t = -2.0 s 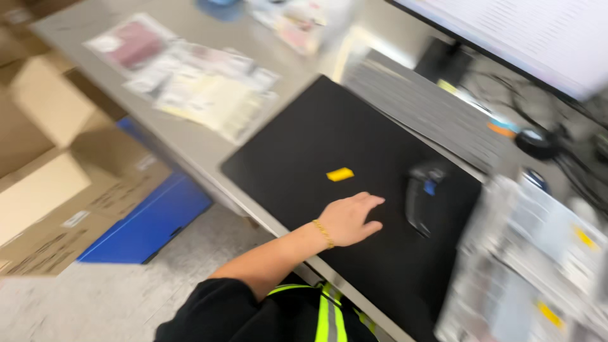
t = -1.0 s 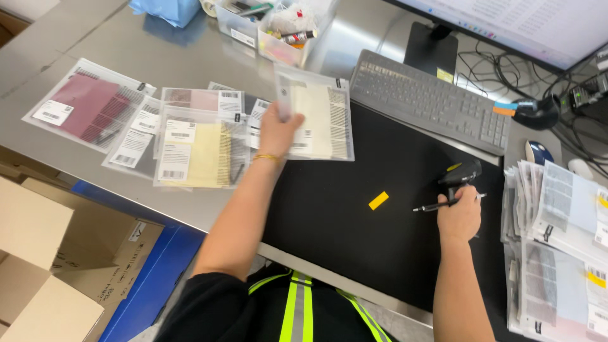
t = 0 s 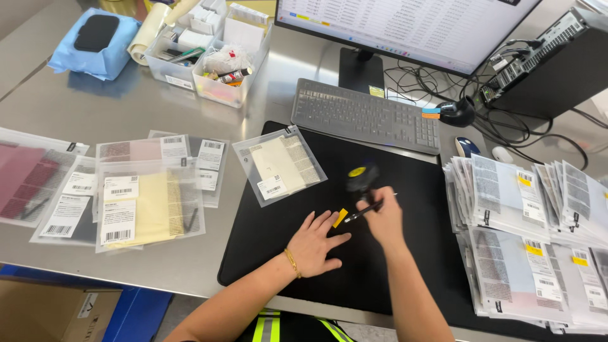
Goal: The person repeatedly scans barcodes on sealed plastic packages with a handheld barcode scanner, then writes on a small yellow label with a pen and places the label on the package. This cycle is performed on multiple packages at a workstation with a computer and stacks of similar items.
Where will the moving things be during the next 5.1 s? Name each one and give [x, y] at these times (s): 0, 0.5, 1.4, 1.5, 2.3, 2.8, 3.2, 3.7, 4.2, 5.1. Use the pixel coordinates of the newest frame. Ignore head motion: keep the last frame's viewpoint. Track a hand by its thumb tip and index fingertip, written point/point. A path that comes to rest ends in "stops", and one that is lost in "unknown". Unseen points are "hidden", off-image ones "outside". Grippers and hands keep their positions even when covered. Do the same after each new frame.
black handheld barcode scanner: [364, 186] [408, 198] stops
black pen: [367, 209] [400, 236] [375, 217] [375, 217] [376, 215] [375, 216] [385, 215] stops
left hand: [337, 265]/[347, 234] [327, 256]/[337, 226] [327, 243]/[339, 223] stops
right hand: [360, 202]/[375, 202] [384, 208]/[382, 205] [347, 213]/[351, 218] [347, 213]/[351, 217] [347, 213]/[352, 218] [349, 213]/[354, 218] [353, 209]/[357, 213] [353, 210]/[355, 211] [353, 210]/[357, 214] [357, 208]/[362, 212]

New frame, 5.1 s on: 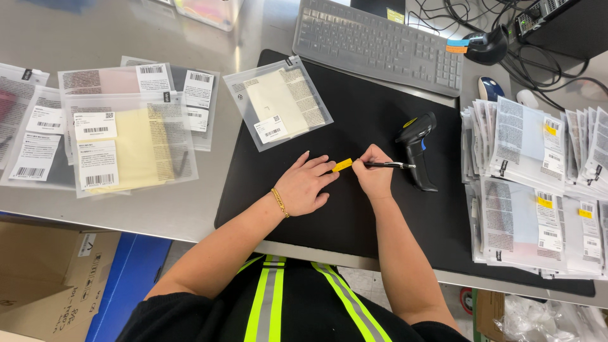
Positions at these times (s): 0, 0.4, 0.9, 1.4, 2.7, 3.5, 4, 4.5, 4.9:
black pen: [387, 164] [388, 183] [354, 180] [375, 176] [366, 149] outside outside [506, 196] [395, 182]
clear package with cream item: [277, 103] [277, 103] [277, 103] [277, 103] [326, 98] outside hidden hidden hidden
clear package with yellow item: [133, 144] [133, 144] [133, 144] [133, 144] [133, 144] [133, 144] [133, 144] [112, 150] [108, 150]
small yellow label: [342, 165] [344, 165] [338, 168] [344, 166] [298, 131] outside hidden hidden hidden
left hand: [325, 197]/[336, 175] [325, 197]/[336, 176] [331, 181]/[340, 157] [336, 179]/[349, 164] [294, 135]/[284, 122] [357, 196]/[349, 167] [327, 196]/[307, 174] [133, 160]/[52, 166] [86, 159]/[46, 159]
right hand: [357, 161]/[362, 165] [372, 157]/[364, 153] [349, 161]/[361, 159] [350, 155]/[370, 151] [349, 121]/[377, 123] outside [584, 121]/[602, 120] unknown

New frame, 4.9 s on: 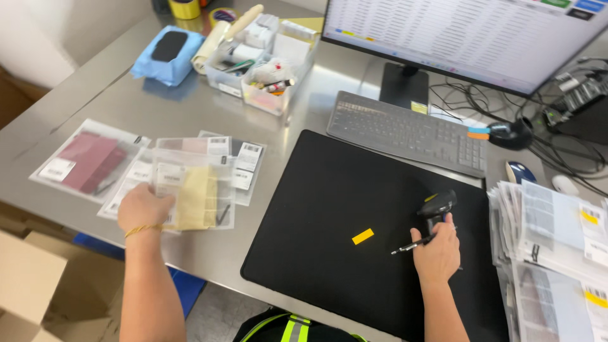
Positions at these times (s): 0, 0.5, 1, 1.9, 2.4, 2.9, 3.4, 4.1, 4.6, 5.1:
black pen: [414, 244] [417, 241] [446, 220] stops
clear package with yellow item: [193, 193] [310, 162] stops
blue and white computer mouse: [520, 173] [520, 173] [520, 173] [514, 146] [411, 279] [407, 271] [407, 271] [430, 252] [508, 154] [500, 163]
left hand: [178, 198]/[153, 195] [297, 164]/[281, 160] [292, 203]/[284, 180] [289, 212]/[289, 195] [292, 210]/[291, 189] [292, 207]/[290, 186] [291, 207]/[290, 188] [289, 206]/[287, 185] [284, 207]/[281, 187] [348, 251]/[358, 229]
right hand: [413, 233]/[435, 232] [420, 227]/[437, 225] [447, 204]/[452, 201] [497, 164]/[535, 141] [398, 288]/[429, 265] [397, 281]/[412, 260] [397, 281]/[412, 261] [424, 268]/[442, 239] [497, 164]/[529, 141] [457, 194]/[468, 190]

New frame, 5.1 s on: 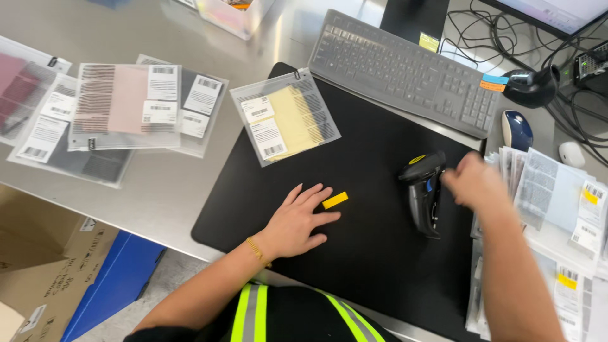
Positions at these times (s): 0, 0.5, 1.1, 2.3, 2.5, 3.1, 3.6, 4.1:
black handheld barcode scanner: [422, 190] [422, 190] [332, 193] [444, 210] stops
black pen: [438, 201] [450, 199] [360, 203] [372, 225] [371, 222] [372, 214] [375, 211] [382, 216]
small yellow label: [334, 199] [337, 207] [328, 211] [324, 208] [327, 205] [332, 204] [331, 203] [329, 208]
left hand: [322, 239]/[336, 215] [314, 244]/[330, 217] [313, 248]/[326, 220] [304, 245]/[319, 216] [307, 243]/[322, 214] [310, 243]/[324, 214] [310, 243]/[324, 214] [306, 246]/[320, 218]
right hand: [454, 173]/[467, 168] [456, 210]/[470, 203] [339, 196]/[349, 192] [355, 204]/[340, 202] [339, 208]/[339, 205] [341, 204]/[344, 209] [343, 202]/[346, 207] [351, 201]/[350, 204]

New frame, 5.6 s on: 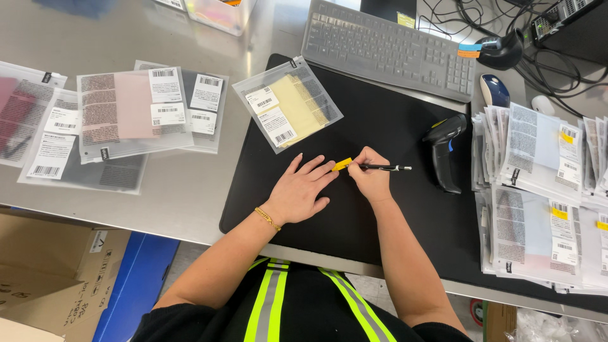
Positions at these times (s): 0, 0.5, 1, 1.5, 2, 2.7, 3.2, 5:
black pen: [383, 167] [386, 166] [389, 166] [377, 180] [382, 196] [313, 121] [321, 111] hidden
clear package with yellow item: [288, 104] [288, 104] [288, 104] [288, 104] [288, 104] [276, 103] [313, 106] hidden
clear package with pink item: [134, 112] [134, 112] [134, 112] [134, 112] [134, 112] [134, 112] hidden [104, 137]
small yellow label: [343, 164] [343, 165] [343, 164] [345, 165] [345, 180] [283, 134] [299, 138] hidden
left hand: [327, 202]/[335, 174] [327, 203]/[335, 174] [326, 203]/[335, 174] [329, 202]/[337, 174] [328, 184]/[353, 150] [305, 165]/[297, 134] [318, 166]/[312, 129] [152, 163]/[150, 144]
right hand: [353, 161]/[357, 166] [354, 161]/[359, 166] [361, 157]/[365, 163] [362, 157]/[360, 155] [354, 172]/[371, 170] [308, 114]/[322, 105] [316, 101]/[329, 90] [469, 173]/[498, 173]

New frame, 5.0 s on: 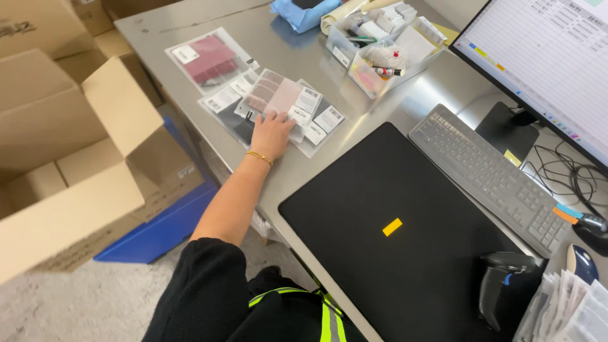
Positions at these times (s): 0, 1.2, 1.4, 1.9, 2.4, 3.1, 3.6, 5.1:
black handheld barcode scanner: [498, 283] [378, 213] [391, 217] [478, 273] [481, 278] stops
black pen: hidden [404, 232] [408, 241] [455, 283] [419, 270] [417, 250] stops
clear package with pink item: [279, 103] [370, 161] stops
small yellow label pad: [392, 227] [392, 227] [392, 227] [392, 227] [376, 232] [384, 235] stops
left hand: [286, 133]/[294, 123] [312, 138]/[326, 136] [328, 206]/[339, 201] [362, 248]/[376, 231] [356, 249]/[379, 236] [358, 243]/[382, 232] stops
right hand: [509, 312]/[538, 329] [385, 218]/[394, 224] [395, 227]/[407, 232] [452, 277]/[480, 289] [412, 244]/[391, 240] [392, 232]/[394, 237] stops

